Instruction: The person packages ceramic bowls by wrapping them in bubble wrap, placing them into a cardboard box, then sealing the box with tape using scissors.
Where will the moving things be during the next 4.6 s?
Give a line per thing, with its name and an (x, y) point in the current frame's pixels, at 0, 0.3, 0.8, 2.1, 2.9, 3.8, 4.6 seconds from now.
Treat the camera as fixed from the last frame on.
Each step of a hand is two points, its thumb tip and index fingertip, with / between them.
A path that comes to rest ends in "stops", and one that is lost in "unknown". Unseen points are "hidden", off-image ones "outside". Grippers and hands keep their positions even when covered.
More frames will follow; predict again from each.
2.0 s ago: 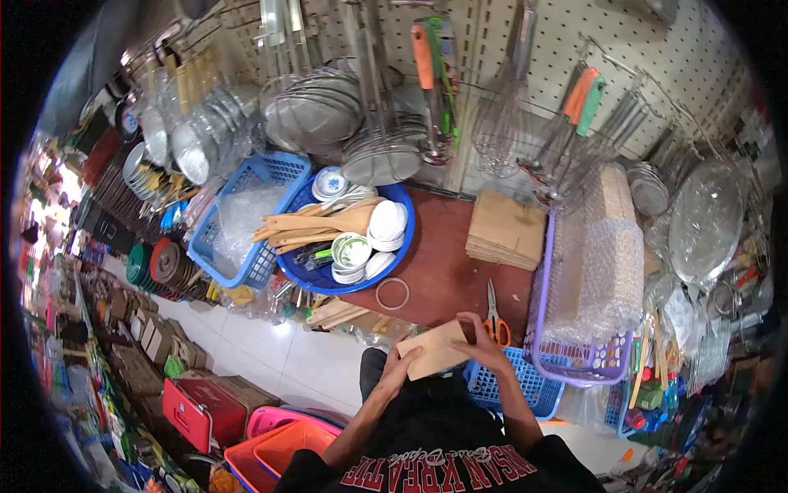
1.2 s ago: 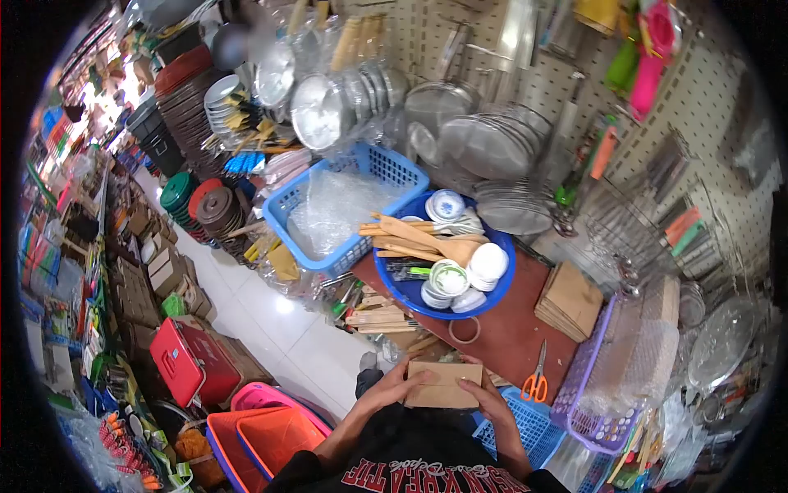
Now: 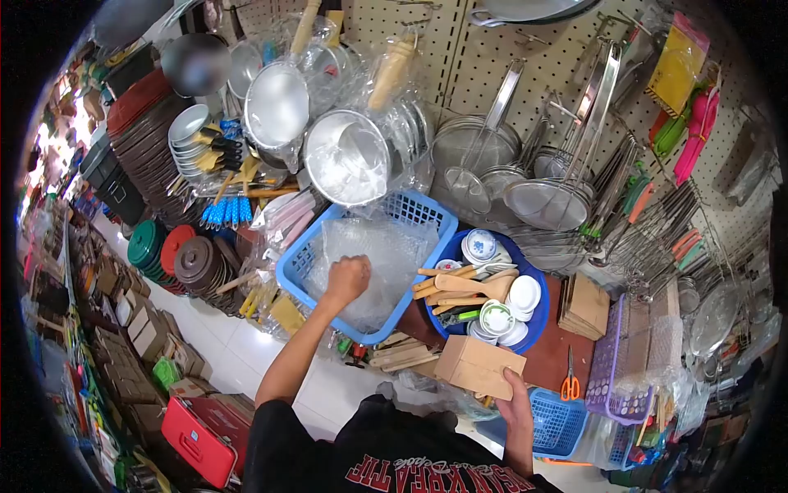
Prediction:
small brown cardboard box: (480, 367) (485, 364) (512, 377) (588, 426) (570, 414) (557, 388) (563, 392)
clear bubble wrap sheet: (367, 263) (359, 265) (408, 296) (568, 344) (565, 327) (541, 321) (540, 326)
left hand: (365, 270)/(365, 268) (313, 261)/(335, 252) (382, 318)/(396, 299) (580, 304)/(572, 299) (580, 288)/(578, 279) (542, 348)/(540, 324) (550, 338)/(543, 314)
right hand: (506, 371)/(500, 351) (509, 369)/(505, 350) (538, 382)/(531, 362) (602, 431)/(598, 409) (581, 409)/(573, 388) (575, 379)/(561, 379) (581, 388)/(568, 386)

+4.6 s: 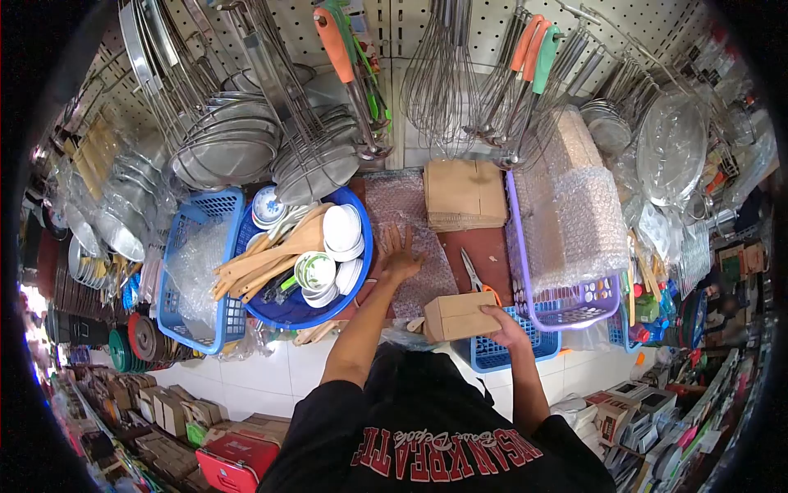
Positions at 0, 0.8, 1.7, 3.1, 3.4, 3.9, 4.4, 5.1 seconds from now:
small brown cardboard box: (461, 317) (450, 324) (426, 286) (421, 291) (423, 292) (424, 297) (429, 307) (425, 298)
left hand: (425, 252)/(406, 227) (425, 257)/(409, 230) (402, 328)/(404, 317) (415, 320)/(412, 297) (412, 316)/(409, 294) (412, 325)/(411, 295) (419, 277)/(418, 264) (432, 257)/(421, 244)
right hand: (482, 307)/(471, 304) (473, 323)/(467, 314) (438, 278)/(434, 270) (438, 302)/(438, 283) (445, 314)/(435, 288) (450, 315)/(436, 290) (454, 325)/(439, 295) (454, 305)/(435, 276)

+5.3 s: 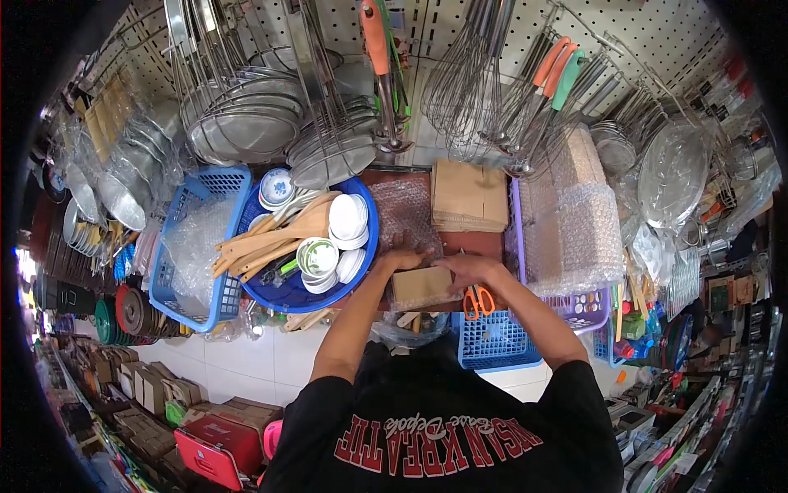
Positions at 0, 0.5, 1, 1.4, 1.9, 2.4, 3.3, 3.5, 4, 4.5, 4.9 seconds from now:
clear bubble wrap sheet: (406, 235) (413, 245) (413, 245) (413, 245) (412, 247) (414, 258) stops
left hand: (434, 254)/(422, 243) (445, 280)/(427, 264) (430, 310)/(418, 285) (432, 304)/(426, 274) (429, 328)/(435, 303) (427, 319)/(438, 295) (425, 307)/(433, 269) (429, 304)/(432, 264) (434, 311)/(434, 272) stops
right hand: (449, 296)/(435, 268) (451, 293)/(443, 272) (445, 305)/(434, 281) (446, 301)/(434, 279) (442, 291)/(433, 278) (439, 285)/(436, 282) (437, 264)/(438, 261) (431, 255)/(430, 240) (419, 260)/(412, 243) (417, 251)/(419, 232) (438, 308)/(434, 267)

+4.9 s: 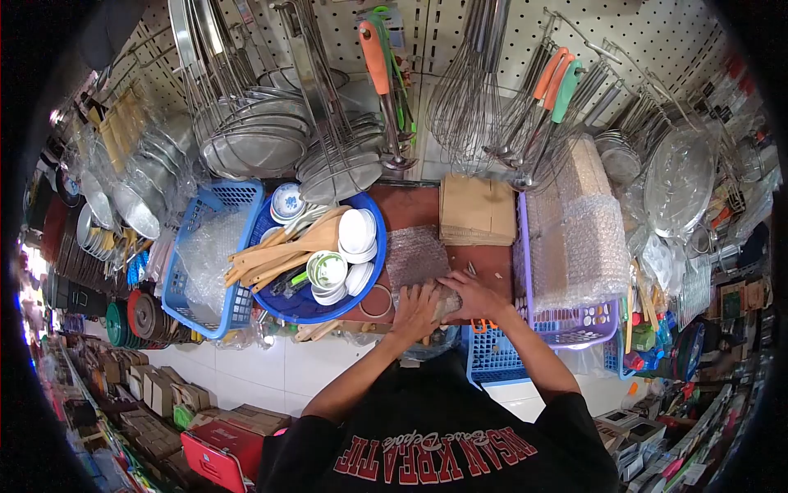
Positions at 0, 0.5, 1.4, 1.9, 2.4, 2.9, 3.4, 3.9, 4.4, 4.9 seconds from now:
clear bubble wrap sheet: (421, 274) (421, 274) (423, 280) (424, 283) (426, 285) (428, 291) (429, 291) (428, 292) (430, 295) (425, 300)
left hand: (443, 320)/(436, 287) (439, 322)/(436, 289) (430, 333)/(428, 296) (424, 335)/(421, 295) (429, 326)/(411, 288) (428, 310)/(404, 290) (425, 295)/(409, 294) (423, 297)/(403, 302) (424, 293)/(404, 302) (423, 294)/(399, 279)
right hand: (444, 321)/(440, 280) (448, 321)/(440, 282) (454, 329)/(439, 294) (452, 330)/(439, 292) (451, 320)/(446, 284) (450, 305)/(454, 284) (447, 293)/(451, 290) (431, 264)/(425, 247) (428, 278)/(425, 274) (435, 319)/(429, 285)

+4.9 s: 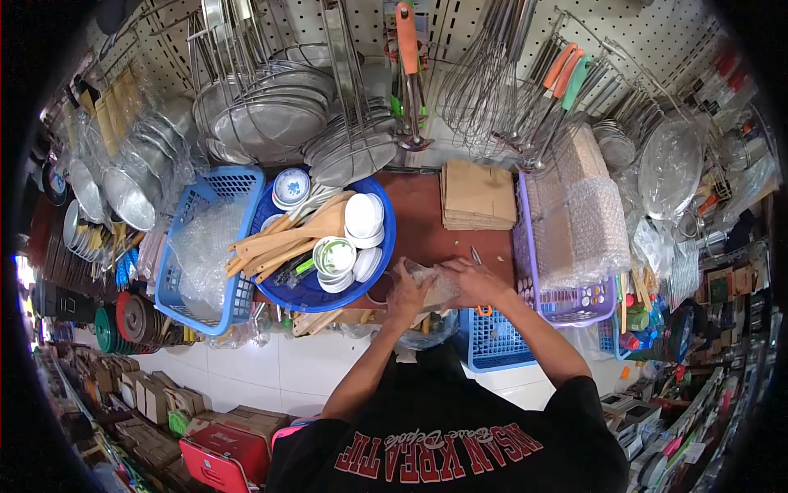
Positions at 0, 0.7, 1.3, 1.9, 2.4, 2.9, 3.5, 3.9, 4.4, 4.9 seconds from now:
small brown cardboard box: (435, 286) (431, 286) (475, 322) (563, 352) (627, 312) (625, 248) (606, 241) (600, 239) (603, 238) (612, 241)
clear bubble wrap sheet: (433, 283) (431, 288) (475, 323) (563, 352) (627, 313) (624, 250) (605, 242) (600, 239) (603, 238) (612, 241)
left hand: (433, 277)/(407, 264) (425, 318)/(404, 295) (467, 342)/(455, 299) (556, 378)/(547, 326) (614, 329)/(600, 304) (599, 295)/(586, 273) (600, 293)/(581, 272) unknown
right hand: (447, 301)/(440, 267) (436, 302)/(454, 269) (491, 332)/(481, 323) (560, 391)/(573, 349) (634, 335)/(622, 321) (637, 265)/(619, 256) (618, 256)/(602, 254) (614, 254)/(597, 252) (619, 255)/(603, 245) (622, 255)/(610, 247)

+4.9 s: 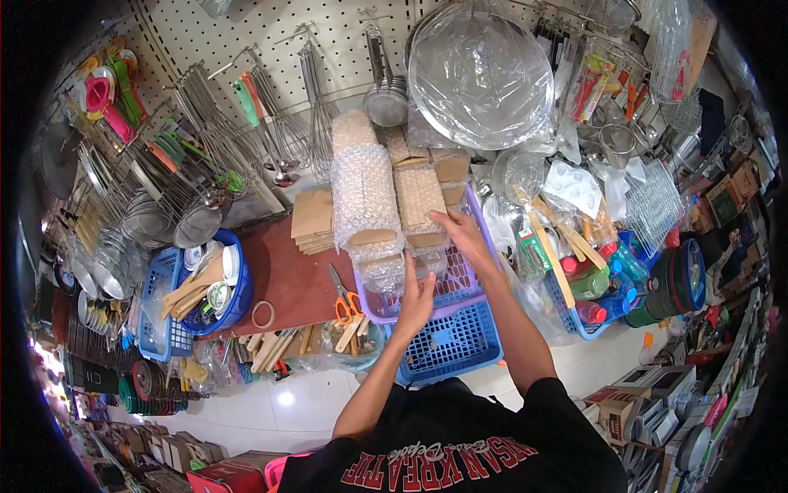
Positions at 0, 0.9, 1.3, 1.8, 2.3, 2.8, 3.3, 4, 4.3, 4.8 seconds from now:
small brown cardboard box: (421, 205) (417, 208) (419, 207) (419, 207) (418, 207) (439, 203) (463, 225) (460, 234) stops
clear bubble wrap sheet: (421, 205) (417, 208) (419, 207) (419, 207) (418, 207) (439, 203) (463, 225) (460, 233) stops
left hand: (433, 273)/(404, 249) (441, 277)/(412, 252) (449, 290)/(442, 269) (449, 297)/(448, 282) (465, 297)/(464, 273) (462, 291)/(456, 263) (447, 290)/(445, 273) stops
right hand: (432, 215)/(433, 212) (429, 211)/(442, 208) (438, 205)/(444, 208) (444, 206)/(444, 211) (427, 210)/(432, 211) (457, 201)/(449, 206) (475, 225)/(477, 227) (468, 234)/(465, 234) (464, 228)/(463, 232) (464, 232)/(456, 236)

